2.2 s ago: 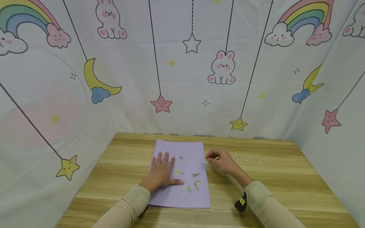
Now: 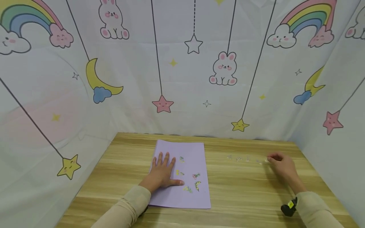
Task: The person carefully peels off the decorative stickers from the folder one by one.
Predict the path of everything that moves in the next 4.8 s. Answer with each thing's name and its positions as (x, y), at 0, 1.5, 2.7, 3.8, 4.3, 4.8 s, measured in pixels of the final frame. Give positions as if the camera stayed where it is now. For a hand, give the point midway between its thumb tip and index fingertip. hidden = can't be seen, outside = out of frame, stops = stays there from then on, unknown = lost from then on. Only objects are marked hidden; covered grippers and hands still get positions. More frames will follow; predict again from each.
right hand: (262, 157) (263, 161) (250, 151) (214, 151) (200, 155) (188, 157)

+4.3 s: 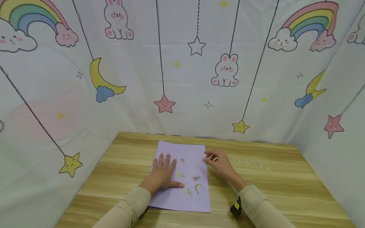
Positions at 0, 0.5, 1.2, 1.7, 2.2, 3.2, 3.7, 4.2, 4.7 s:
right hand: (200, 155) (189, 158) (181, 160) (181, 161) (180, 161) (181, 161) (183, 162) (183, 162) (180, 160)

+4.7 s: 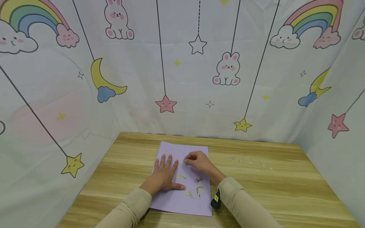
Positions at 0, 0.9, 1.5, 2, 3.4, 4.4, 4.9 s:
blue-green flower sticker: (185, 163) (189, 162) (199, 161) (209, 161) (233, 164) stops
right hand: (182, 160) (188, 158) (198, 158) (207, 158) (230, 161) (232, 164) (232, 164)

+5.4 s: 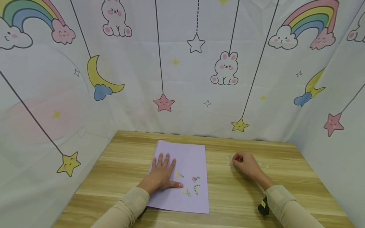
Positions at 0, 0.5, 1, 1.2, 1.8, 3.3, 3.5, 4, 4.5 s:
right hand: (229, 160) (226, 156) (221, 156) (219, 157) (208, 157) (181, 165) (179, 167) (176, 171) (175, 173)

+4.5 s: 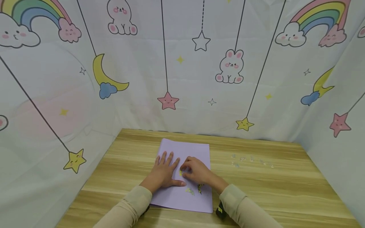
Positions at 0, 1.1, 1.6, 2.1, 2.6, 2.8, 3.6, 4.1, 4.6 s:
yellow flower sticker: (182, 173) (181, 173) (181, 174) (183, 173) (186, 170) (187, 170) (191, 166) (194, 166) (198, 165)
right hand: (179, 171) (179, 171) (179, 172) (181, 171) (185, 167) (186, 168) (188, 162) (191, 161) (197, 160)

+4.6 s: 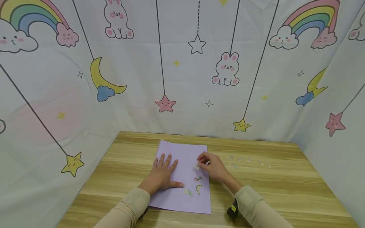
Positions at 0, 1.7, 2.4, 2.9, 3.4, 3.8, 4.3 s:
yellow flower sticker: (196, 167) (220, 164) (234, 164) (240, 167) (242, 167) stops
right hand: (195, 161) (218, 159) (231, 159) (237, 161) (239, 164) stops

